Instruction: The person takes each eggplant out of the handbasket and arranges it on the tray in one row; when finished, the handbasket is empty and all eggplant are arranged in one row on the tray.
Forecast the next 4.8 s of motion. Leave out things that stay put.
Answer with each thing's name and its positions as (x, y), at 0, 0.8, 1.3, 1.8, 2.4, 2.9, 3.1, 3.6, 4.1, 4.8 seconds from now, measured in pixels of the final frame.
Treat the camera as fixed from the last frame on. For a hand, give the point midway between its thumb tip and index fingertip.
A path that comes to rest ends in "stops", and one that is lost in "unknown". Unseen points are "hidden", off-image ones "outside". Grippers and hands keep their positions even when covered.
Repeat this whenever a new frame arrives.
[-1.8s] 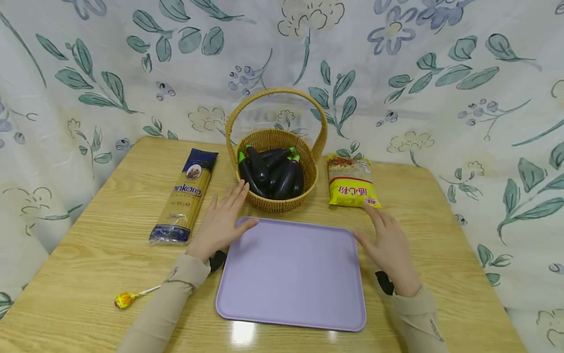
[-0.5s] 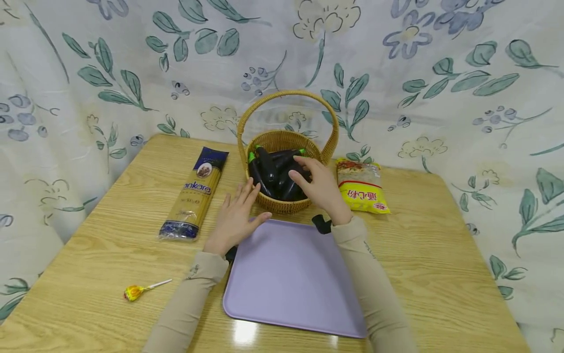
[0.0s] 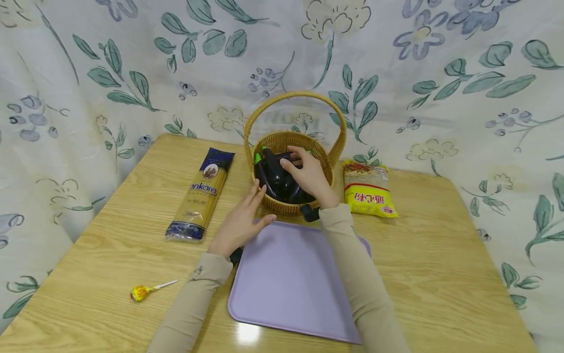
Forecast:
dark purple eggplant: (274, 168) (274, 168) (272, 165) (273, 165) (281, 165) (284, 165) (284, 166) (282, 179) (282, 196) (276, 230)
right hand: (279, 154) (265, 151) (263, 156) (267, 155) (276, 156) (280, 159) (280, 161) (278, 170) (277, 185) (271, 210)

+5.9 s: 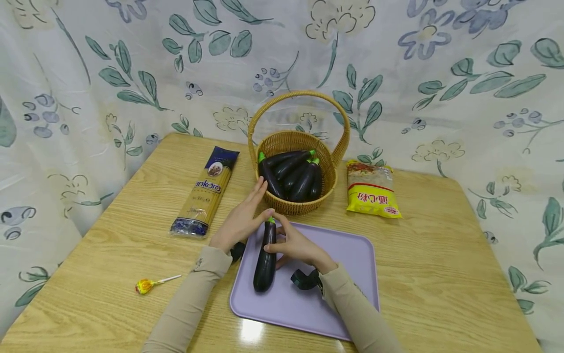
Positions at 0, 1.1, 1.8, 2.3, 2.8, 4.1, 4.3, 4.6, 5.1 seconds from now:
dark purple eggplant: (266, 256) (250, 262) stops
right hand: (262, 229) (255, 233) (263, 229) (281, 200) (280, 183) (268, 168) (266, 167) (263, 165) unknown

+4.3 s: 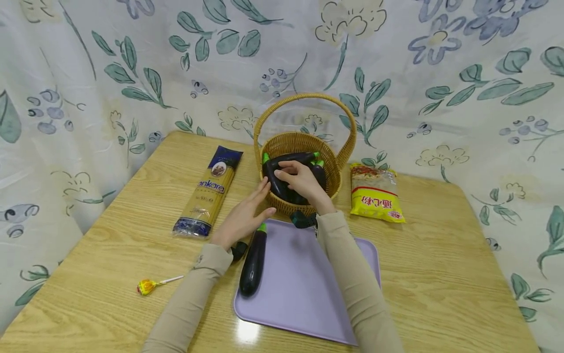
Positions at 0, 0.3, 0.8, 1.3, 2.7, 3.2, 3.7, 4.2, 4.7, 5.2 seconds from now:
dark purple eggplant: (273, 177) (273, 177) (274, 178) (274, 178) (283, 175) (290, 175) (290, 179) (289, 186) (288, 191) (289, 205)

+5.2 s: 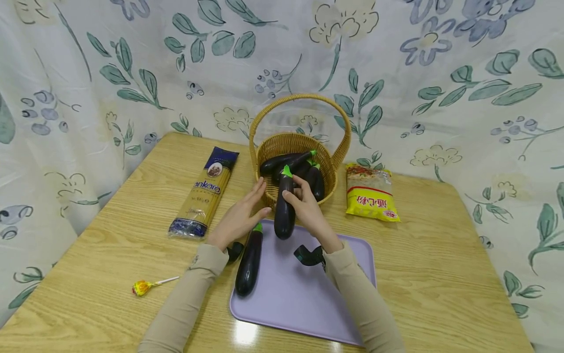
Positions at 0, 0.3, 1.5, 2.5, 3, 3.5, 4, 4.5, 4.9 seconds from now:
dark purple eggplant: (285, 205) (285, 211) (278, 238) (272, 259) (269, 263) stops
right hand: (283, 183) (283, 188) (273, 215) (264, 234) (263, 237) (265, 238) (270, 233) (277, 220) (287, 203)

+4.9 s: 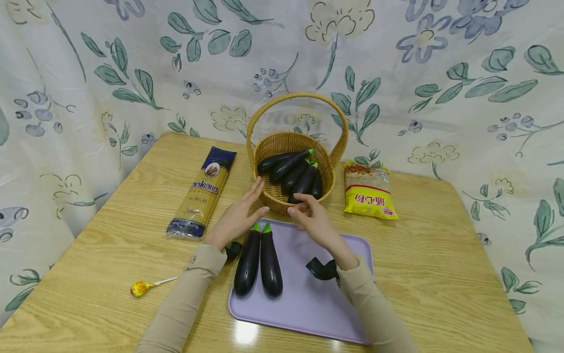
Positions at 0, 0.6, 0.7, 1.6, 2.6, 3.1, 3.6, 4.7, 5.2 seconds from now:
right hand: (285, 202) (296, 184) (297, 182) (297, 171) (295, 170) (294, 169) (294, 172) (295, 166) (295, 163)

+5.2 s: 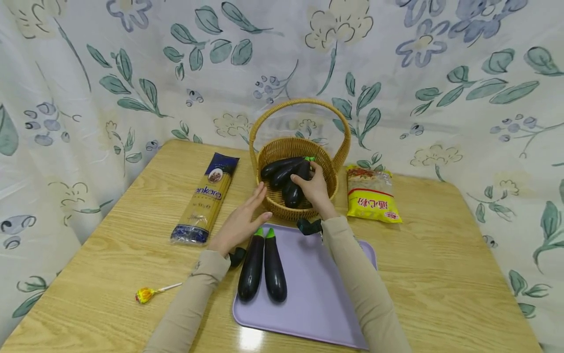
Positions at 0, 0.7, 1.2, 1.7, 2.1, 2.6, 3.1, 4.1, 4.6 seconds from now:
dark purple eggplant: (299, 183) (307, 184) (310, 189) (314, 193) (320, 203) (320, 215) (317, 225) (307, 245) (302, 254)
right hand: (297, 167) (306, 165) (308, 170) (313, 175) (317, 185) (317, 197) (314, 206) (299, 223) (294, 233)

